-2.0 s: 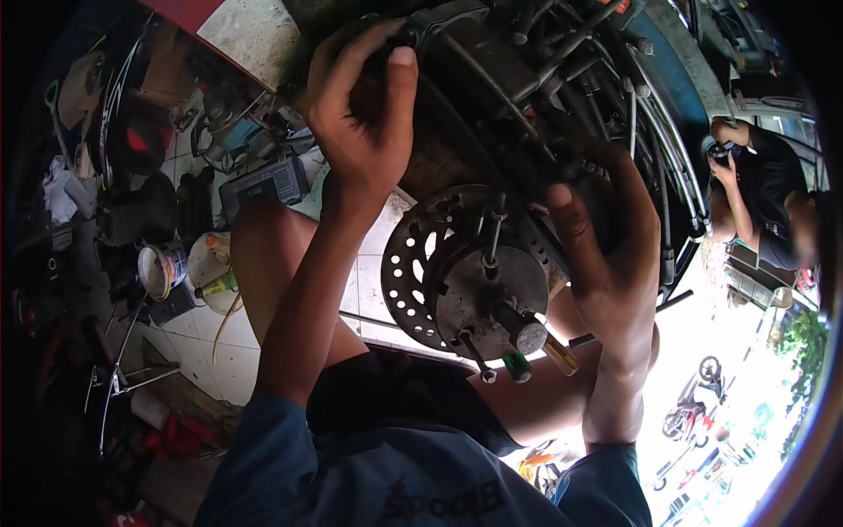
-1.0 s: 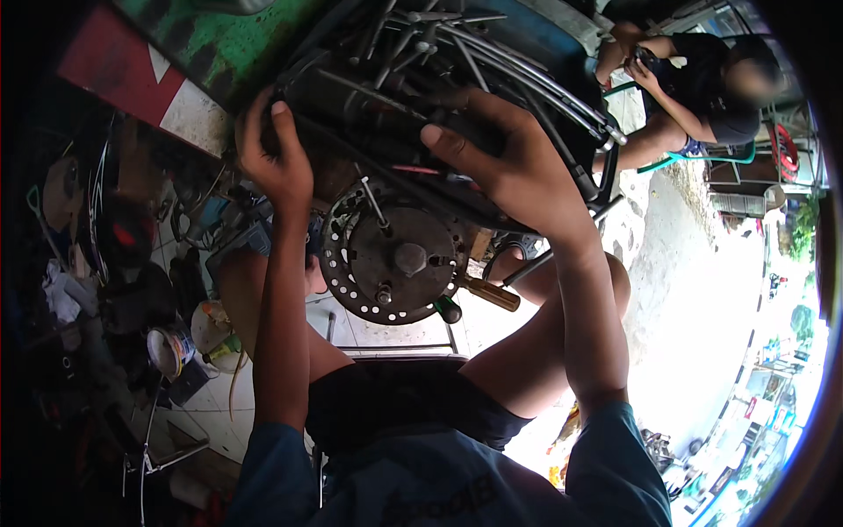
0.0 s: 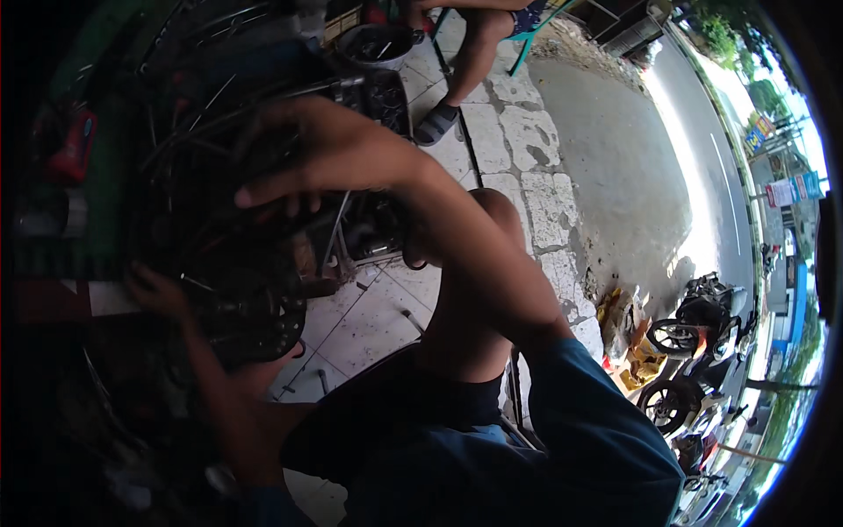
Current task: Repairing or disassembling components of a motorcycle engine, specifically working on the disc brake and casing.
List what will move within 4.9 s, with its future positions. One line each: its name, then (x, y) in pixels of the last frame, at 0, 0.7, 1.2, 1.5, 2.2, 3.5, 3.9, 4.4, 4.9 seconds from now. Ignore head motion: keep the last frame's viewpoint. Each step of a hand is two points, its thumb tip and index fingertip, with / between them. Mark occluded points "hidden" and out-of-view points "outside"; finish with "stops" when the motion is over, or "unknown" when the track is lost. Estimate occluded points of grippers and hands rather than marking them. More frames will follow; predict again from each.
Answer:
short black-handled screwdriver: hidden (301, 176) (275, 267) (268, 316) (277, 344) stops
slim red-handled tool: (241, 228) (241, 228) (241, 228) (241, 228) (241, 228) (162, 227) (149, 238) stops
right hand: (246, 205)/(246, 165) (250, 229)/(270, 196) (254, 316)/(232, 267) (265, 347)/(238, 313) (234, 255)/(245, 231) (183, 218)/(196, 208) (170, 234)/(181, 217) (169, 232)/(182, 215) (163, 220)/(182, 226)

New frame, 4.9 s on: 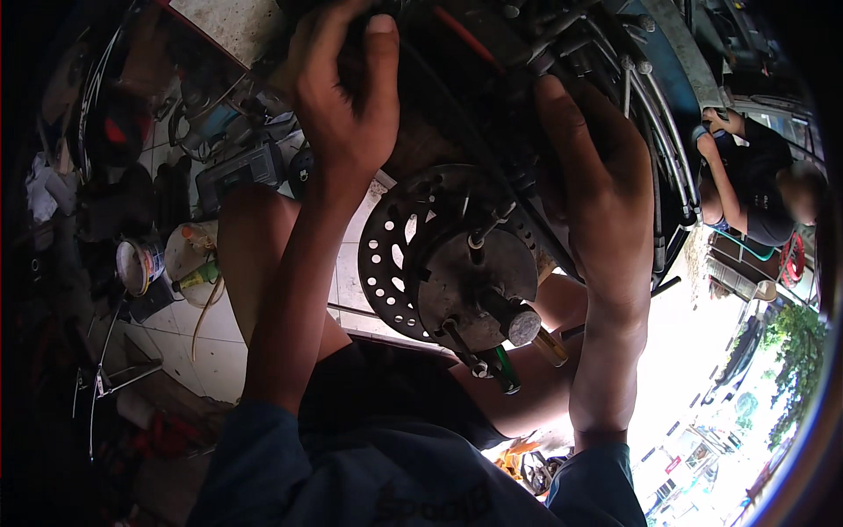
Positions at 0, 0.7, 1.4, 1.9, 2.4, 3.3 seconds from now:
slim red-handled tool: (468, 37) (466, 35) (463, 38) (463, 35) (634, 103) (685, 208)
left hand: (387, 7)/outside (387, 1)/outside (394, 7)/outside (387, 17)/(379, 5) (365, 16)/outside (334, 12)/outside
right hand: (547, 79)/(528, 108) (515, 87)/(533, 95) (508, 97)/(546, 87) (510, 100)/(547, 94) (634, 150)/(669, 145) (696, 256)/(702, 228)

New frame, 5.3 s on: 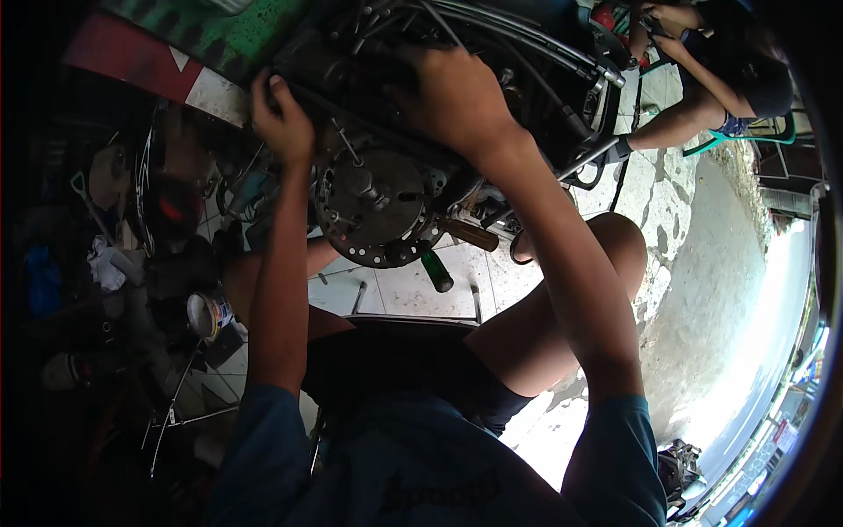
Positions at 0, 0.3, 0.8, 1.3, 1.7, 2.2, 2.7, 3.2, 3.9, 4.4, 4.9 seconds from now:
screwdriver with ribbed black and yellow handle: hidden (456, 81) (431, 66) (375, 60) (417, 55) (414, 204) (383, 243) (379, 248) (362, 251) (369, 246) (381, 242)
left hand: (277, 75)/(270, 65) (280, 76)/(272, 66) (282, 78)/(275, 68) (286, 75)/(279, 66) (288, 72)/(279, 63) (284, 68)/(276, 60) (285, 69)/(276, 60) (281, 70)/(276, 62) (282, 69)/(274, 63) (284, 69)/(276, 63) (290, 65)/(281, 57)
right hand: (403, 87)/(417, 50) (492, 79)/(499, 55) (456, 76)/(458, 71) (369, 79)/(391, 53) (378, 70)/(399, 54) (401, 218)/(389, 142) (363, 266)/(357, 240) (354, 268)/(346, 240) (344, 275)/(342, 244) (350, 266)/(348, 233) (361, 262)/(351, 223)

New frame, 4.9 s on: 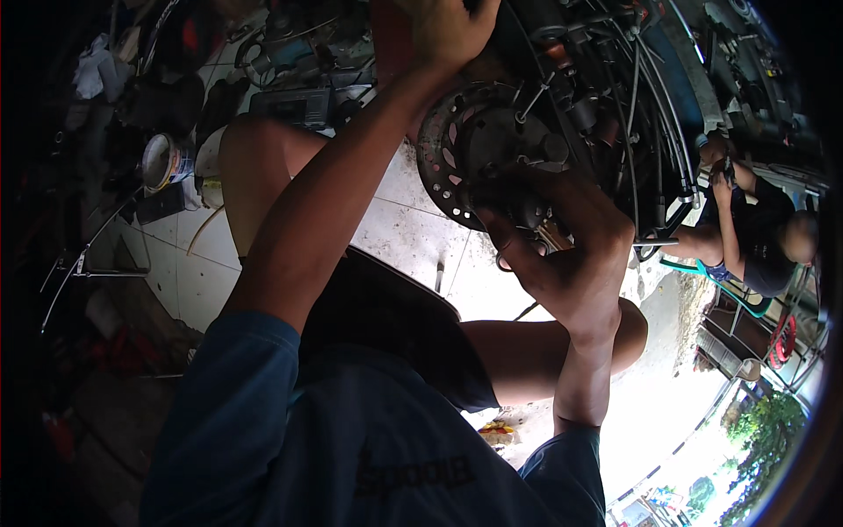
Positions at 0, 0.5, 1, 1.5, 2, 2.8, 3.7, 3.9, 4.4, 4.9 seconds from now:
screwdriver with ribbed black and yellow handle: (516, 206) (502, 209) (502, 199) (483, 226) (472, 228) (499, 173) (522, 178) (514, 177) (483, 176) (543, 198)
right hand: (495, 214)/(517, 173) (473, 218)/(498, 183) (478, 207)/(500, 172) (477, 246)/(485, 196) (467, 245)/(480, 209) (468, 196)/(498, 154) (503, 197)/(525, 150) (485, 201)/(507, 155) (467, 199)/(486, 158) (513, 218)/(531, 180)

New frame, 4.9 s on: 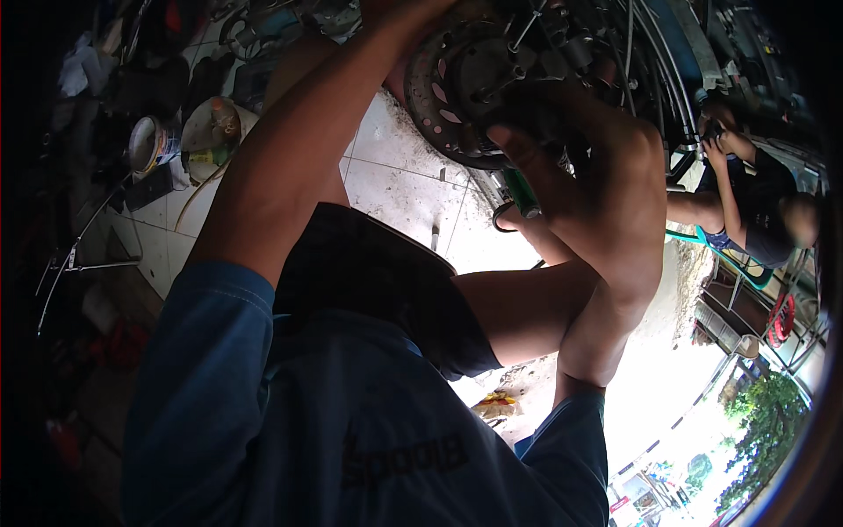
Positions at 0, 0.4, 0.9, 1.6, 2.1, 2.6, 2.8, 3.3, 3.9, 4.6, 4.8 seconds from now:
screwdriver with ribbed black and yellow handle: (540, 121) (512, 128) (598, 121) (668, 123) stops
long screwdriver with thick black handle: hidden hidden hidden hidden (629, 87) (657, 80) (657, 79) (653, 94) (544, 141) (533, 157) (536, 158)
right hand: (509, 134)/(525, 94) (491, 140)/(509, 110) (728, 143)/(728, 130) (554, 51)/(563, 11) (625, 71)/(632, 63) (691, 97)/(675, 101) (694, 97)/(675, 101) (706, 108)/(679, 118) (570, 156)/(591, 109) (546, 173)/(577, 129) (547, 174)/(578, 130)

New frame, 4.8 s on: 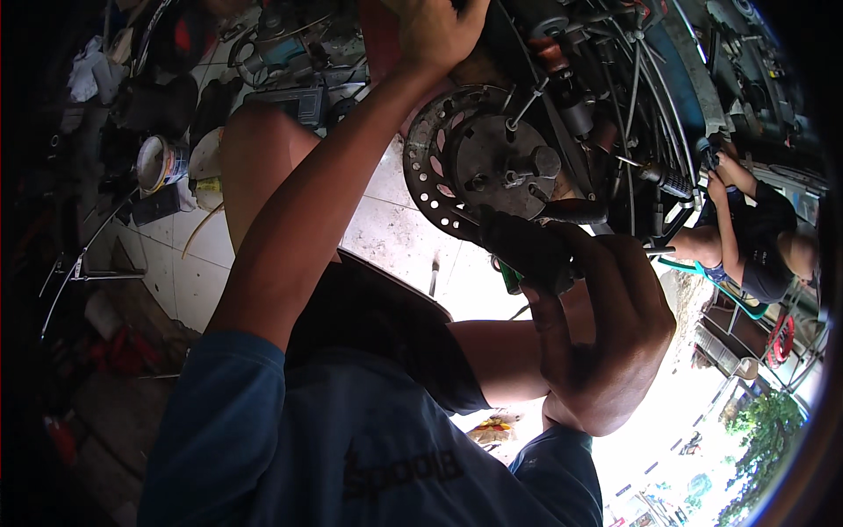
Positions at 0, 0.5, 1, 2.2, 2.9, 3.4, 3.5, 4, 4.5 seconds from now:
long screwdriver with thick black handle: (526, 248) (520, 255) (425, 246) (435, 251) stops
right hand: (530, 281)/(567, 231) (527, 290)/(559, 235) (457, 292)/(457, 253) (623, 220)/(627, 227) (645, 220)/(647, 224) (609, 212)/(614, 195) (604, 208)/(608, 192) (602, 175)/(604, 161) (605, 127)/(610, 130)

